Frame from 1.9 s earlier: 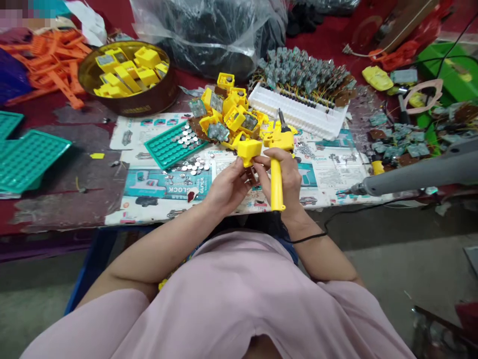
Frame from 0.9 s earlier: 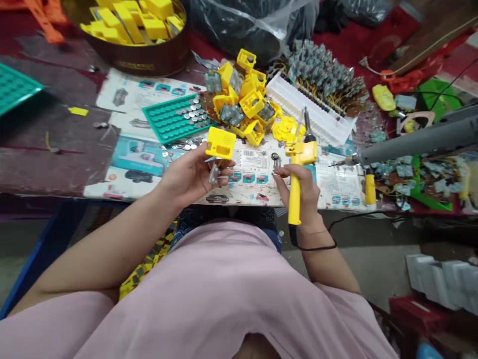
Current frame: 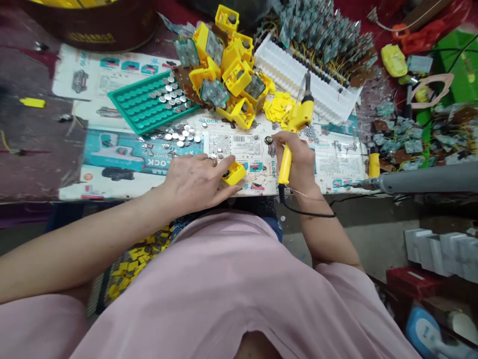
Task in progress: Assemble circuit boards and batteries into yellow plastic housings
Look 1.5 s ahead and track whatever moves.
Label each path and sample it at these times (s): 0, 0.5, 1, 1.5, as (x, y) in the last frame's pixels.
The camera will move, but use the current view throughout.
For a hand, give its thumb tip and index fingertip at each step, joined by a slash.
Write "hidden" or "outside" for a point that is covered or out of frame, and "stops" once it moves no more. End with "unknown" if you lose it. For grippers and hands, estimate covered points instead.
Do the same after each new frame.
yellow soldering gun: (292, 138) (288, 124) (300, 134) (294, 137)
yellow housing with dangling circuit board: (234, 174) (229, 155) (225, 152) (233, 159)
left hand: (242, 185)/(234, 162) (237, 164)/(236, 137) (217, 137)/(237, 145) (227, 148)/(241, 153)
right hand: (277, 145)/(271, 140) (257, 140)/(268, 123) (258, 152)/(280, 129) (255, 154)/(274, 130)

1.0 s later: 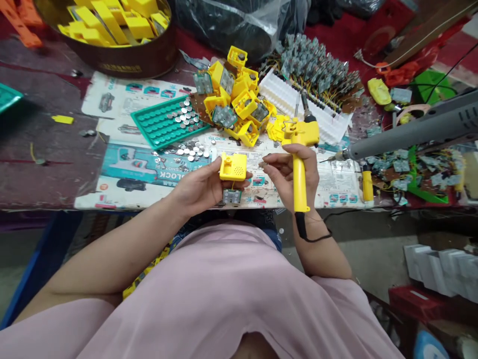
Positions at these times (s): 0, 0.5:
yellow housing with dangling circuit board: (233, 168) (240, 174)
left hand: (226, 155)/(243, 162) (234, 164)/(247, 169)

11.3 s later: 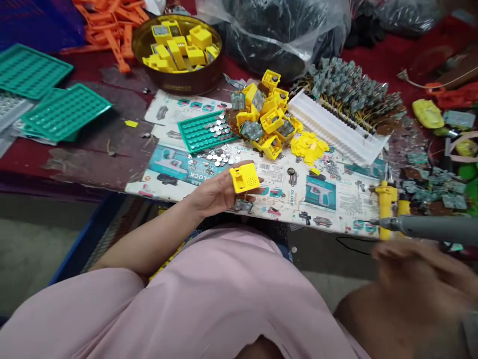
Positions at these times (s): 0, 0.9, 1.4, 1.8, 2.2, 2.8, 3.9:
yellow housing with dangling circuit board: (244, 178) (229, 209) (231, 210) (232, 208) (233, 208) (232, 206) (244, 224)
left hand: (237, 175)/(253, 158) (227, 205)/(243, 199) (229, 200)/(244, 202) (231, 201)/(245, 198) (231, 201)/(245, 199) (232, 198)/(242, 197) (241, 239)/(250, 220)
right hand: (349, 216)/(358, 204) (240, 214)/(225, 214) (243, 210)/(235, 210) (239, 209)/(235, 206) (239, 208)/(236, 205) (234, 207)/(232, 206) (247, 234)/(252, 231)

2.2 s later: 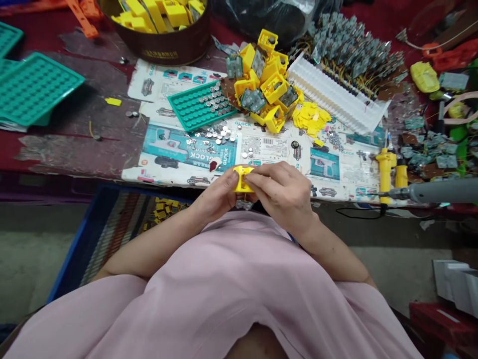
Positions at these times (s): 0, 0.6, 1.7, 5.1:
yellow housing with dangling circuit board: (243, 181) (241, 179) (268, 191) (62, 226)
left hand: (243, 172)/(254, 172) (241, 170)/(249, 171) (257, 208)/(264, 189) outside
right hand: (251, 179)/(247, 178) (245, 180)/(241, 180) (261, 204)/(268, 199) outside

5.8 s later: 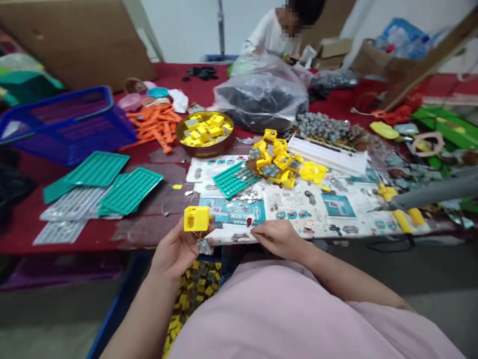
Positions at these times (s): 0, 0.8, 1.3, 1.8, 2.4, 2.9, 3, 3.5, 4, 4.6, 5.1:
yellow housing with dangling circuit board: (196, 219) (260, 149) (260, 155) stops
yellow housing with fitted circuit board: hidden hidden hidden (247, 135) (270, 181) (271, 185) (269, 184) (260, 186) (251, 209) (222, 218) (222, 218)
left hand: (190, 218)/(201, 207) (253, 146)/(254, 137) (222, 121)/(212, 112) (244, 151)/(240, 113) (263, 198)/(255, 162) (267, 203)/(253, 162) (263, 195)/(251, 161) (251, 187)/(266, 190) (251, 206)/(254, 209) (221, 205)/(221, 205) (196, 152)/(195, 147)
right hand: (256, 233)/(252, 235) (308, 224)/(304, 221) (308, 218)/(304, 213) stops

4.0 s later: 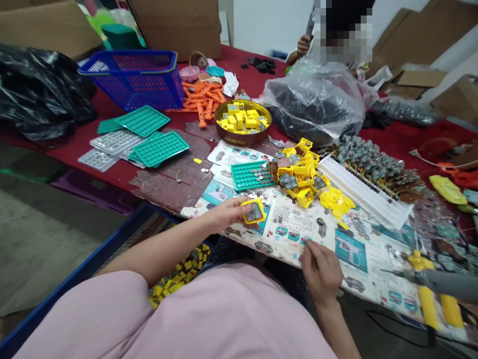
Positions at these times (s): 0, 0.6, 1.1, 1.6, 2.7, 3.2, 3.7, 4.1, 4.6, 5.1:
yellow housing with fitted circuit board: (253, 211) (224, 207) stops
yellow plastic housing: hidden hidden hidden hidden (251, 148) (298, 209) (308, 217) (302, 220) (305, 220) (308, 222)
round tin of yellow housings: (243, 122) (243, 122) (243, 122) (230, 136) (226, 134) stops
left hand: (255, 208)/(256, 212) (227, 195)/(228, 195) (225, 136)/(226, 131) (210, 148)/(209, 149) (247, 155)/(251, 139) (292, 216)/(294, 196) (282, 211)/(293, 208) (285, 217)/(294, 208) (287, 219)/(295, 211) (283, 224)/(289, 209)
right hand: (307, 247)/(307, 242) (306, 248)/(306, 242) (306, 248)/(306, 242) (305, 246)/(305, 234) (306, 246)/(306, 238) (304, 216)/(304, 198) (314, 225)/(312, 209) (309, 229)/(310, 213) (309, 230)/(313, 216) (311, 231)/(315, 217)

